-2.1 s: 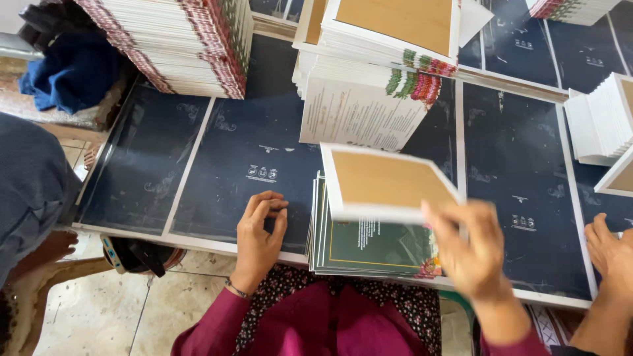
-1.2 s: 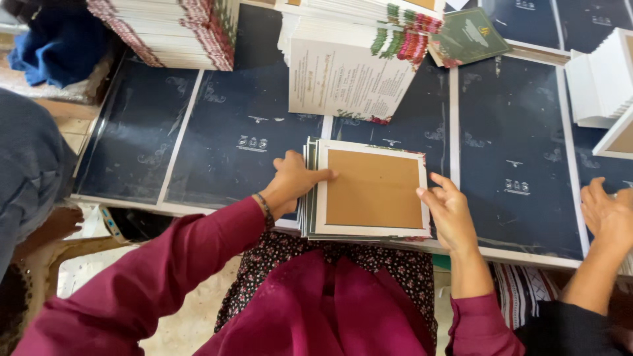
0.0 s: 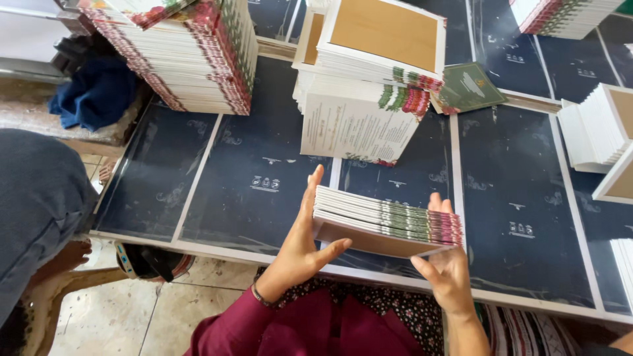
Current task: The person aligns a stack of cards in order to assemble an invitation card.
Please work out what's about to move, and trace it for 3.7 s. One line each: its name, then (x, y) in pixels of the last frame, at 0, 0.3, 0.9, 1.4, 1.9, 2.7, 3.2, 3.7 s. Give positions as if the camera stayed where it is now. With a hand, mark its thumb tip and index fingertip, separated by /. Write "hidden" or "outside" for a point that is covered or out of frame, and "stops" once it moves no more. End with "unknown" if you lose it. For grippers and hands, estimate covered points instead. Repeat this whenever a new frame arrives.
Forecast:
stack of invitation cards: (388, 223) (387, 220) (388, 222) (389, 228) (384, 232) (365, 236) stops
white-edged brown board card: (384, 242) (382, 240) (380, 240) (381, 245) (376, 246) (365, 233) stops
green floral cover sheet: hidden hidden hidden hidden (333, 6) outside (344, 13) (244, 188)
left hand: (351, 239)/(319, 172) (344, 235)/(318, 171) (310, 200)/(339, 182) (325, 239)/(324, 204) (322, 246)/(322, 220) (354, 43)/(349, 35) (321, 45)/(327, 50) (230, 247)/(225, 246)
right hand: (415, 255)/(447, 201) (415, 259)/(449, 199) (421, 248)/(418, 213) (410, 256)/(442, 271) (413, 268)/(417, 242) (425, 251)/(440, 233) (464, 275)/(456, 252) (386, 266)/(382, 240)

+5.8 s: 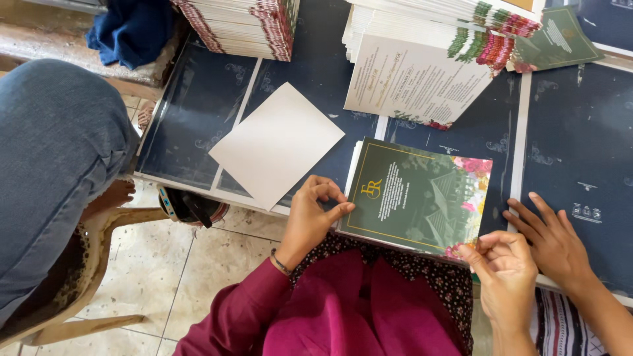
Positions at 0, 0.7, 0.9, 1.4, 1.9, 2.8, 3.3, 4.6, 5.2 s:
green floral cover sheet: (416, 199) (414, 200) (414, 200) (414, 201) (405, 202) (403, 203) (403, 203) hidden hidden
green floral cover sheet: (277, 145) (277, 145) (277, 145) (277, 145) (277, 145) (277, 146) (275, 146) (452, 200) (426, 207)
white-edged brown board card: (415, 81) (415, 81) (415, 81) (415, 81) (415, 81) (405, 80) (407, 106) (363, 199) hidden
left hand: (354, 205)/(344, 204) (352, 211)/(343, 204) (352, 210)/(343, 204) (352, 210)/(341, 202) (356, 192)/(356, 159) (233, 177)/(225, 159) (260, 188)/(241, 155) (357, 203)/(344, 192) (357, 219)/(348, 218)
right hand: (461, 249)/(484, 241) (458, 248)/(464, 238) (459, 248)/(463, 238) (461, 247)/(463, 239) (458, 245)/(455, 224) (450, 78)/(459, 56) (467, 116)/(460, 110) (512, 246)/(517, 242) (487, 246)/(490, 241)

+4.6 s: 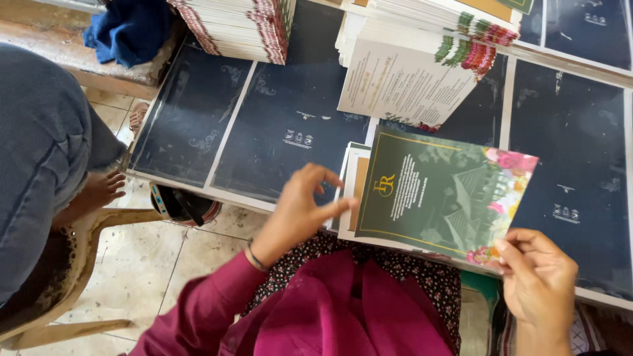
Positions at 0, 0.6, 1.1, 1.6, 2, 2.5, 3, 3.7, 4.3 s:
green floral cover sheet: (442, 198) (417, 204) (408, 201) (401, 201) (401, 198) (401, 205) (400, 209) (399, 201) (397, 200)
left hand: (351, 197)/(337, 187) (350, 215)/(342, 213) (352, 216)/(340, 211) (351, 217)/(340, 211) (347, 214)/(336, 205) (348, 222)/(346, 167) (348, 200)/(354, 168) (345, 201)/(354, 168) (344, 236)/(348, 196)
right hand: (498, 241)/(503, 238) (475, 242)/(477, 237) (464, 240)/(472, 232) (455, 236)/(461, 231) (454, 234)/(462, 225) (458, 240)/(455, 212) (455, 233)/(454, 214) (452, 216)/(455, 190) (445, 223)/(451, 193)

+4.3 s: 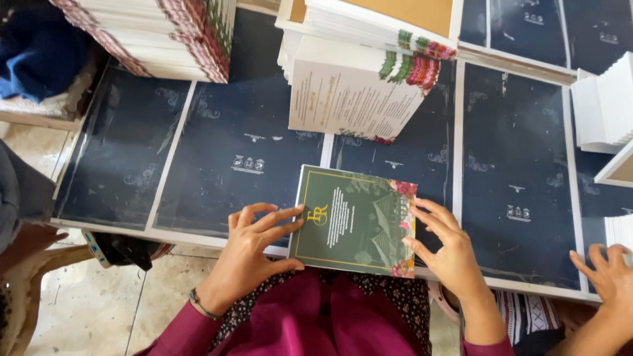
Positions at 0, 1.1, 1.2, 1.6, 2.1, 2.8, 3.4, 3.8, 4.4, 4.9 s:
green floral cover sheet: (356, 222) (352, 220) (352, 220) (297, 223) hidden hidden hidden hidden hidden hidden
white-edged brown board card: (353, 101) (336, 101) (332, 106) (348, 221) (349, 234) (342, 273) stops
green floral cover sheet: hidden hidden hidden hidden hidden outside outside outside (466, 147) (340, 213)
green floral cover sheet: hidden hidden hidden hidden hidden (323, 7) (323, 7) (329, 23) (205, 160) (231, 163)
left hand: (304, 266)/(304, 224) (302, 263)/(297, 240) (301, 264)/(297, 239) (266, 230)/(280, 213) (313, 271)/(294, 218) (281, 203)/(275, 181) (299, 26)/(283, 12) (313, 54)/(292, 20) (153, 200)/(159, 184) (258, 220)/(245, 223)
right hand: (406, 240)/(409, 209) (382, 96)/(385, 80) (381, 104)/(379, 94) (388, 259)/(392, 246) (391, 279)/(410, 237) (425, 243)/(429, 225) (452, 194)/(455, 183) (392, 53)/(379, 42) (547, 226)/(539, 230) (405, 227)/(409, 214)

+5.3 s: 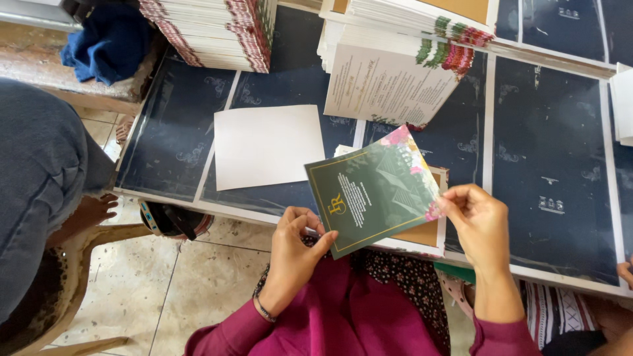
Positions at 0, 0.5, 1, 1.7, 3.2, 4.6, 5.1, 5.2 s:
green floral cover sheet: (376, 192) (400, 195) (402, 197) (394, 197) (386, 201) hidden hidden hidden
green floral cover sheet: (269, 146) (269, 146) (269, 146) (269, 146) (269, 146) (280, 127) (385, 191) (415, 185)
white-edged brown board card: (388, 86) (388, 86) (388, 86) (388, 86) (388, 86) (387, 193) hidden hidden
left hand: (335, 230)/(324, 235) (338, 205)/(327, 209) (340, 207)/(329, 207) (339, 213)/(327, 209) (340, 195)/(342, 165) (250, 111)/(246, 108) (342, 134)/(332, 124) (332, 159)/(316, 144)
right hand: (439, 199)/(443, 198) (452, 238)/(458, 236) (451, 240)/(455, 237) (440, 240)/(448, 240) (436, 226)/(442, 211) (404, 253)/(413, 228) (453, 236)/(459, 229) (465, 236)/(473, 232)

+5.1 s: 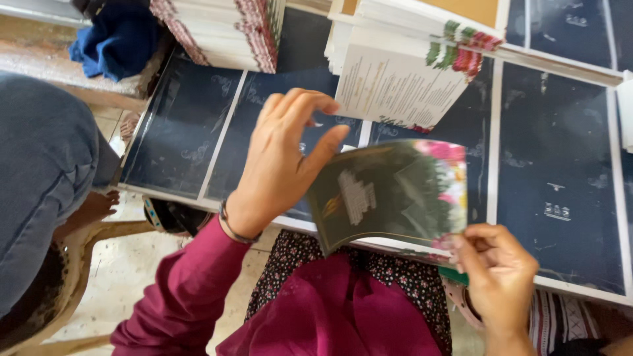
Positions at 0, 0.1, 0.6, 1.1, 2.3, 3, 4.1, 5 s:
green floral cover sheet: (388, 196) (418, 190) (409, 201) (409, 201) (397, 202) (388, 204) (393, 204) hidden
white-edged brown board card: (398, 91) (398, 91) (398, 91) (398, 91) (398, 91) (398, 91) (410, 145) (395, 202)
green floral cover sheet: hidden hidden hidden hidden (445, 3) (445, 3) (445, 3) (304, 131)
left hand: (347, 138)/(337, 128) (337, 162)/(321, 147) (336, 218)/(329, 217) (340, 221)/(334, 218) (340, 222)/(341, 194) (342, 185)/(345, 158) (293, 140)/(293, 136) (250, 161)/(255, 165)
right hand: (455, 242)/(462, 235) (468, 243)/(475, 239) (460, 249)/(466, 245) (456, 249)/(463, 246) (447, 249)/(452, 224) (436, 235)/(441, 189) (447, 164)/(435, 156) (410, 233)/(409, 211)

